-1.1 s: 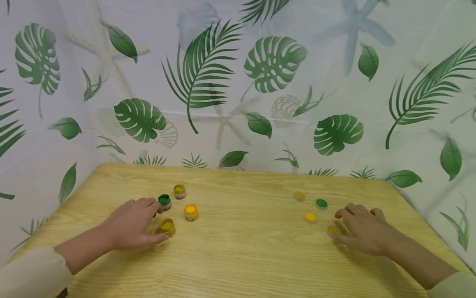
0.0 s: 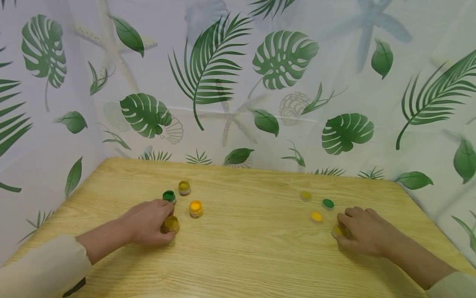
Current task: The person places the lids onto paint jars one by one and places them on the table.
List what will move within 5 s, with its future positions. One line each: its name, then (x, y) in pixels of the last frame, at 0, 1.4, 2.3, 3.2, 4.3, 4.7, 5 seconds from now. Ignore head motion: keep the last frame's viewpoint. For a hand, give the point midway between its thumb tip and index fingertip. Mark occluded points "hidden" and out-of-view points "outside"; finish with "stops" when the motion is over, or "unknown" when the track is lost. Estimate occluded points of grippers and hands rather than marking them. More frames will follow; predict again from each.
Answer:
ochre paint jar: (171, 224) (178, 224) (210, 234) (227, 241) (238, 243) stops
ochre jar lid: (339, 232) (322, 221) (288, 224) (261, 235) (247, 240) (246, 240) (243, 242)
left hand: (184, 220) (188, 220) (215, 229) (231, 236) (243, 239) stops
right hand: (338, 226) (322, 217) (295, 222) (269, 230) (257, 234) (256, 235) (254, 238)

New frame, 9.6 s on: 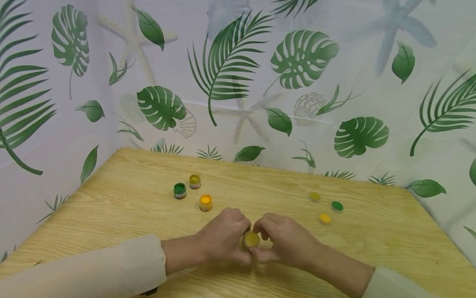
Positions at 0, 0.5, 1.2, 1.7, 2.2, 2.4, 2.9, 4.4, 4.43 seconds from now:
left hand: (255, 238) (254, 242) (253, 242) (254, 244) (255, 243) (256, 244) (257, 248) (253, 242) (253, 242)

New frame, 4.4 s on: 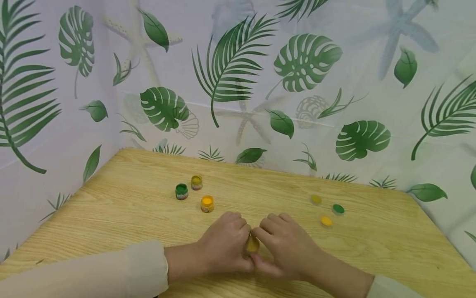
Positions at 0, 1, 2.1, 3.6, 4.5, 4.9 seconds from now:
right hand: (259, 239) (261, 239) (263, 244) (265, 242) (264, 244) (269, 242)

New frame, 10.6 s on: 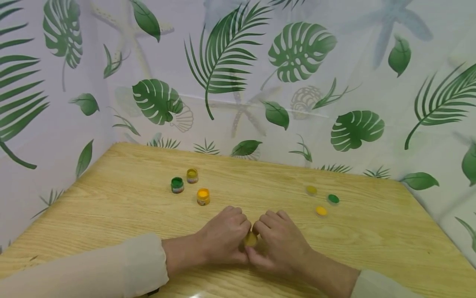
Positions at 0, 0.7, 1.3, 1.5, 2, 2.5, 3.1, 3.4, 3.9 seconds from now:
ochre paint jar: (251, 241) (249, 238) (249, 241) (249, 241) (250, 240) (250, 239) (275, 237) (300, 233) (327, 224)
ochre jar lid: (251, 239) (249, 237) (249, 238) (249, 239) (250, 238) (250, 237) (275, 234) (301, 229) (328, 222)
left hand: (254, 239) (253, 239) (253, 238) (252, 239) (252, 240) (251, 238) (226, 225) (215, 217) (205, 207)
right hand: (259, 235) (256, 232) (257, 234) (257, 235) (259, 235) (259, 234) (283, 231) (305, 228) (328, 220)

